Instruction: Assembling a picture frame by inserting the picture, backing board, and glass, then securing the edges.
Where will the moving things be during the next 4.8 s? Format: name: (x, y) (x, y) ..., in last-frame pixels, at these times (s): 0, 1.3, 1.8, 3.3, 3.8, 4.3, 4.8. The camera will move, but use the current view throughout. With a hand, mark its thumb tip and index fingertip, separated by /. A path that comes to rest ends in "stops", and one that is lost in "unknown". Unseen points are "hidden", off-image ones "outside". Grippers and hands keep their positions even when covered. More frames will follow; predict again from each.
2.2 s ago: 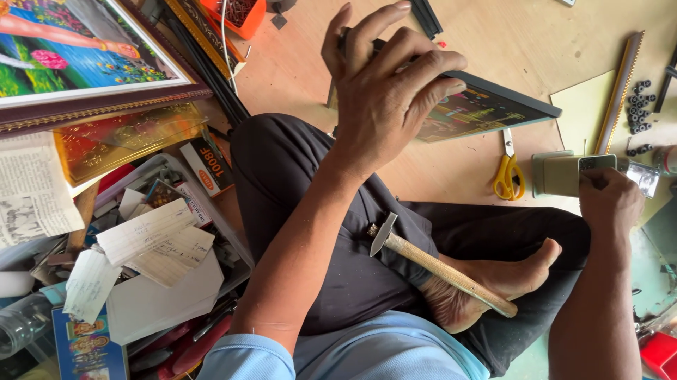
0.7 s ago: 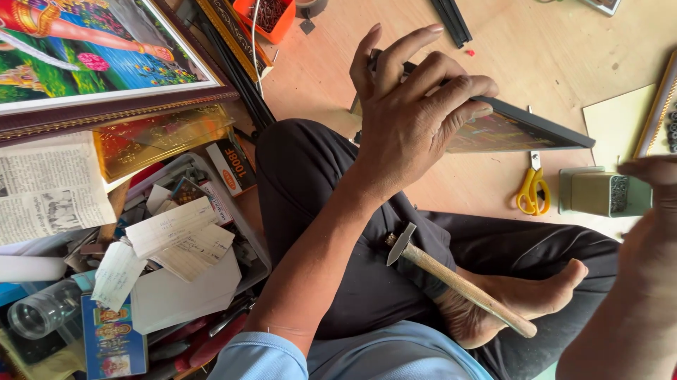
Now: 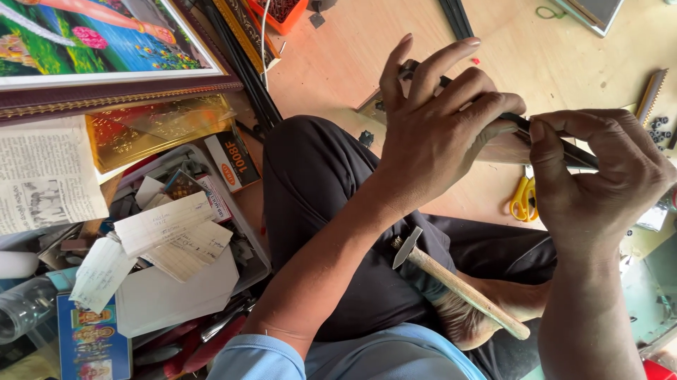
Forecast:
black-edged picture panel: (497, 135) (452, 125) (444, 131) (504, 138) (493, 127) (496, 128) (486, 137)
wooden-handled hammer: (457, 283) (457, 283) (457, 283) (513, 255) (591, 173) (655, 184) (645, 133)
left hand: (511, 124)/(516, 111) (472, 131)/(473, 119) (469, 132)/(466, 126) (503, 122)/(502, 114) (504, 121)/(504, 116) (504, 120)/(508, 105) (486, 117)/(489, 107)
right hand: (546, 145)/(547, 132) (542, 151)/(562, 139) (519, 164)/(538, 143) (518, 296)/(524, 268) (615, 255)/(619, 229) (619, 252)/(629, 223) (618, 258)/(618, 233)

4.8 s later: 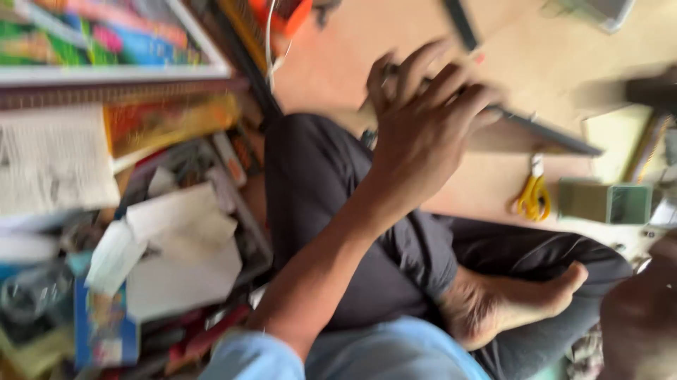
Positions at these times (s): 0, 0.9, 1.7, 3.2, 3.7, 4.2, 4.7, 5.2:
black-edged picture panel: (492, 129) (487, 120) (512, 131) (464, 91) (460, 99) (440, 93) (479, 110) (461, 110)
wooden-handled hammer: (661, 121) (652, 104) (443, 272) (469, 285) stops
long thin black edging strip: outside outside outside outside outside (574, 111) (603, 127) (625, 149)
left hand: (492, 108)/(494, 98) (494, 107)/(494, 94) (509, 108)/(508, 101) (358, 19)/(364, 31) (360, 26)/(365, 31) (330, 18)/outside (368, 26)/(374, 10) (361, 27)/outside
right hand: (635, 251)/(633, 225) (615, 217)/(624, 187) (486, 320)/(493, 280) (649, 122)/(640, 92) (575, 120)/(578, 103) (395, 61)/(398, 46) (387, 57)/(382, 44) (573, 133)/(568, 125)

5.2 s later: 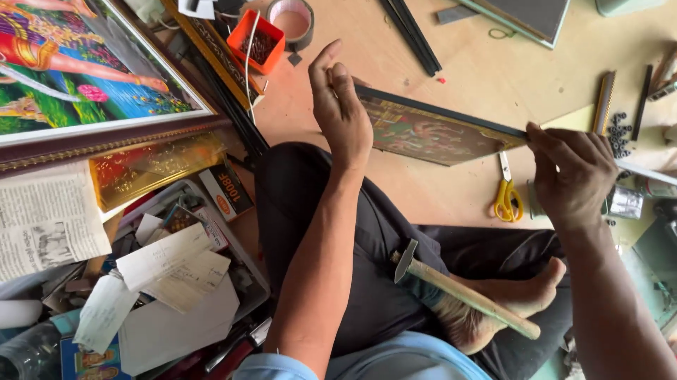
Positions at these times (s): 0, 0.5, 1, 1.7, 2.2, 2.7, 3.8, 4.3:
black-edged picture panel: (434, 130) (419, 135) (398, 134) (397, 132) (384, 123) (399, 118) (390, 123) (382, 121)
yellow-handled scissors: (507, 192) (507, 192) (507, 192) (507, 192) (507, 192) (507, 192) (576, 184) (529, 246)
long thin black edging strip: (577, 151) (523, 168) (477, 171) (473, 172) (601, 163) (634, 146) (603, 145) (552, 131)
left hand: (337, 68)/(337, 44) (359, 75)/(335, 68) (310, 69)/(313, 80) (309, 70)/(306, 71) (497, 127)/(520, 113) (516, 139)/(524, 128) (505, 141)/(507, 127) (514, 133)/(512, 118)
right hand: (533, 140)/(527, 134) (520, 142)/(517, 138) (491, 135)/(490, 130) (485, 135)/(484, 131) (504, 143)/(502, 139) unknown

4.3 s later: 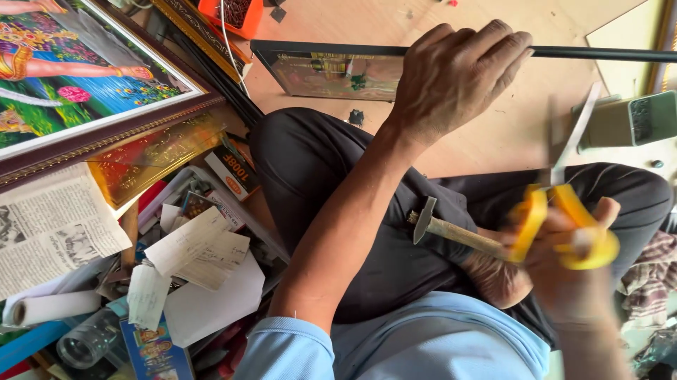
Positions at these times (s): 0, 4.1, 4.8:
black-edged picture panel: (365, 74) (420, 55) (443, 78)
yellow-handled scissors: (559, 195) (527, 136) (527, 136)
long thin black edging strip: (545, 52) (618, 51) (618, 51)
left hand: (526, 61)/(522, 42) (422, 45)/(418, 20) (437, 61)/(438, 39)
right hand: (595, 230)/(536, 209) (653, 74)/(643, 81) (650, 119)/(652, 124)

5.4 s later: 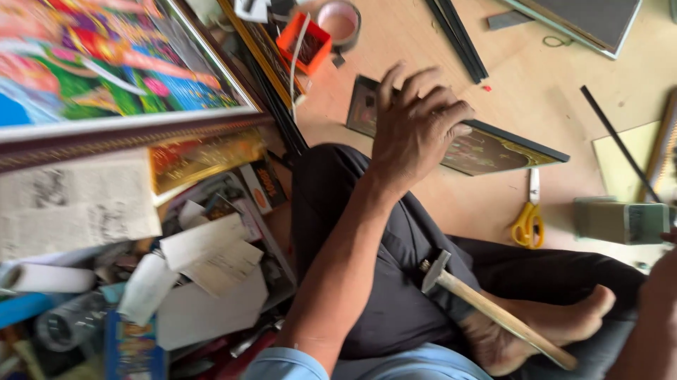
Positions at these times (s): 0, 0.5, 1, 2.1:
black-edged picture panel: (465, 139) (459, 142) (443, 135) (435, 130)
left hand: (468, 128)/(465, 112) (462, 119)/(457, 109) (442, 111)/(457, 105) (466, 119)/(465, 117)
right hand: (675, 237)/(657, 237) (618, 167)/(608, 167) (489, 127)/(498, 126) (475, 136)/(470, 117)

